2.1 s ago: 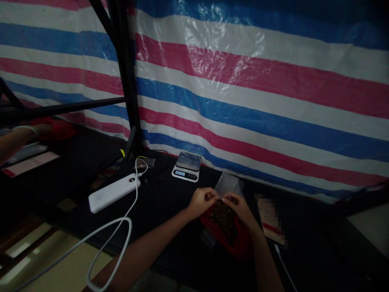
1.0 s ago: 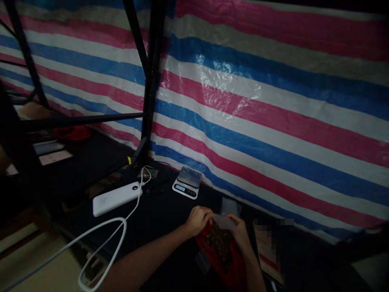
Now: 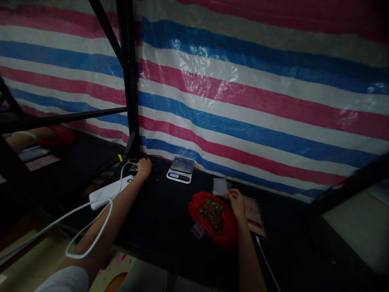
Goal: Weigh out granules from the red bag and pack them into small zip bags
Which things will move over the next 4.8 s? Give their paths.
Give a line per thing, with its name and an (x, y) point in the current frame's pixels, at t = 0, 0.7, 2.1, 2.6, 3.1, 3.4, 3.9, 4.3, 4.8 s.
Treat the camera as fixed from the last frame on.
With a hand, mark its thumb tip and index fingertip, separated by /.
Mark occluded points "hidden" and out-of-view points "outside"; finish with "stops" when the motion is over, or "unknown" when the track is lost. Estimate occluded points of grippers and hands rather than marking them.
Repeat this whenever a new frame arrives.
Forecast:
small clear zip bag: (136, 167) (186, 164) (206, 190) (200, 191) (198, 187) (199, 188) (201, 189) (204, 189) (206, 190)
left hand: (152, 163)/(149, 161) (178, 160)/(178, 162) (205, 196)/(204, 197) (206, 195)/(209, 194) (205, 194)/(204, 190) (206, 196)/(205, 194) (207, 196)/(205, 198) (207, 194)/(204, 199) (203, 188)/(201, 192)
right hand: (228, 191)/(229, 192) (222, 187)/(221, 185) (207, 194)/(205, 189) (208, 195)/(205, 191) (208, 192)/(204, 188) (206, 193)/(204, 190) (207, 193)/(205, 192) (208, 192)/(206, 191) (211, 191)/(210, 191)

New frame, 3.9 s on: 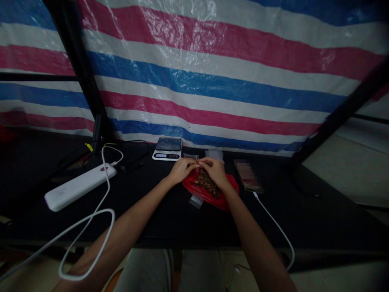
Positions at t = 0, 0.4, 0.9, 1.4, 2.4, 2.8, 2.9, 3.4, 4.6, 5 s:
small clear zip bag: (192, 159) (195, 158) (198, 159) (197, 161) (204, 159) (205, 163) (206, 162) (209, 165) (206, 164) (208, 162)
left hand: (200, 165)/(198, 169) (200, 163)/(198, 170) (195, 158)/(193, 164) (206, 169)/(203, 172) (196, 157)/(197, 157) (198, 159)/(197, 157) (200, 160)/(199, 158) (204, 164)/(206, 161) (204, 163)/(203, 164) (205, 165)/(204, 165)
right hand: (200, 163)/(197, 163) (201, 162)/(198, 161) (204, 160)/(202, 161) (207, 162)/(201, 158) (210, 169)/(208, 158) (211, 175)/(208, 157) (212, 168)/(210, 155) (216, 159)/(213, 154) (212, 164)/(209, 156) (213, 162)/(210, 159)

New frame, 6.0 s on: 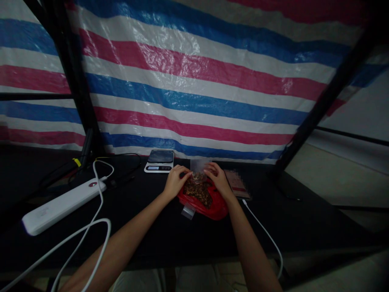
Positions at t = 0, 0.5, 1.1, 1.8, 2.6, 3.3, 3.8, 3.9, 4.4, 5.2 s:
small clear zip bag: (199, 170) (202, 167) (200, 166) (202, 168) (202, 168) (202, 169) (199, 166) (199, 166) (209, 161) (205, 168)
left hand: (192, 173)/(192, 175) (195, 175)/(193, 175) (192, 173)/(192, 175) (192, 174)/(193, 176) (194, 177)/(194, 180) (195, 179)/(195, 182) (193, 173)/(196, 175) (193, 173)/(197, 174) (179, 163)/(182, 162) (179, 165)/(182, 168)
right hand: (205, 171)/(206, 166) (205, 171)/(206, 172) (203, 174)/(203, 175) (203, 175)/(203, 176) (199, 178)/(200, 177) (198, 179)/(198, 179) (200, 174)/(199, 171) (200, 174)/(200, 171) (216, 168)/(221, 168) (211, 169)/(212, 163)

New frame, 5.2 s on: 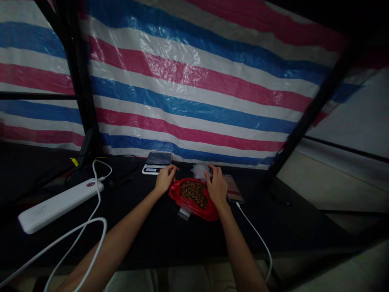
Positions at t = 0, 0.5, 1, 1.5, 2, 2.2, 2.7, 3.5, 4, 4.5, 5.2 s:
small clear zip bag: (201, 170) (199, 170) (199, 170) (199, 170) (199, 170) (199, 170) (199, 170) (200, 170) (196, 158) (174, 157) (174, 157)
small clear plastic scoop cup: (184, 213) (182, 213) (186, 186) (203, 183) (196, 187) (193, 190) (198, 179) (178, 164) (178, 164) hidden hidden
left hand: (177, 167)/(180, 170) (170, 164)/(174, 167) (179, 171)/(180, 175) (179, 169)/(180, 177) (186, 178)/(186, 184) (185, 175)/(186, 183) (184, 175)/(184, 182) (181, 171)/(183, 179) (175, 166)/(176, 161) (176, 170)/(176, 169) (175, 168)/(175, 168)
right hand: (207, 171)/(209, 166) (180, 223)/(175, 209) (187, 194)/(183, 178) (204, 189)/(201, 176) (200, 191)/(193, 182) (194, 192)/(190, 183) (199, 183)/(198, 173) (206, 169)/(207, 167) (201, 159)/(203, 162) (179, 165)/(179, 168) (176, 168)/(176, 162)

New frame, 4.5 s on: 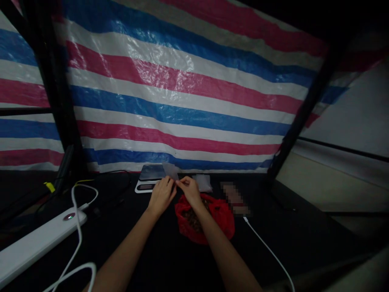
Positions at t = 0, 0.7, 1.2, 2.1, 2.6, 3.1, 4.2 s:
small clear zip bag: (171, 172) (172, 173) (169, 176) (171, 178) (174, 178) (179, 188) (176, 188)
left hand: (175, 187)/(174, 186) (173, 185)/(172, 184) (177, 185)/(177, 185) (176, 187)/(172, 185) (174, 189)/(176, 185) (184, 196)/(182, 177) (182, 195)/(180, 181)

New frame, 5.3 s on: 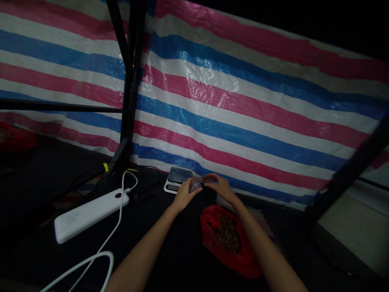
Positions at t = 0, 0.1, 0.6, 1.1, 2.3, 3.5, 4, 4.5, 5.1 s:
small clear zip bag: (194, 185) (195, 185) (199, 187) (186, 176) (183, 175) (184, 178) (197, 200) (198, 206) (196, 208)
small clear plastic scoop cup: (208, 181) (208, 182) (209, 181) (241, 218) (225, 229) (228, 209) (222, 195) (212, 199) (208, 201)
left hand: (200, 189)/(197, 180) (201, 189)/(198, 181) (204, 191)/(202, 183) (192, 177)/(189, 165) (197, 194)/(196, 198) (191, 186)/(191, 178) (201, 201)/(203, 191) (205, 207)/(205, 198) (204, 209)/(204, 201)
right hand: (206, 184)/(206, 177) (205, 185)/(205, 177) (212, 183)/(207, 181) (242, 223)/(236, 215) (226, 235)/(222, 222) (231, 210)/(226, 200) (220, 197)/(222, 188) (216, 203)/(210, 193) (214, 207)/(206, 196)

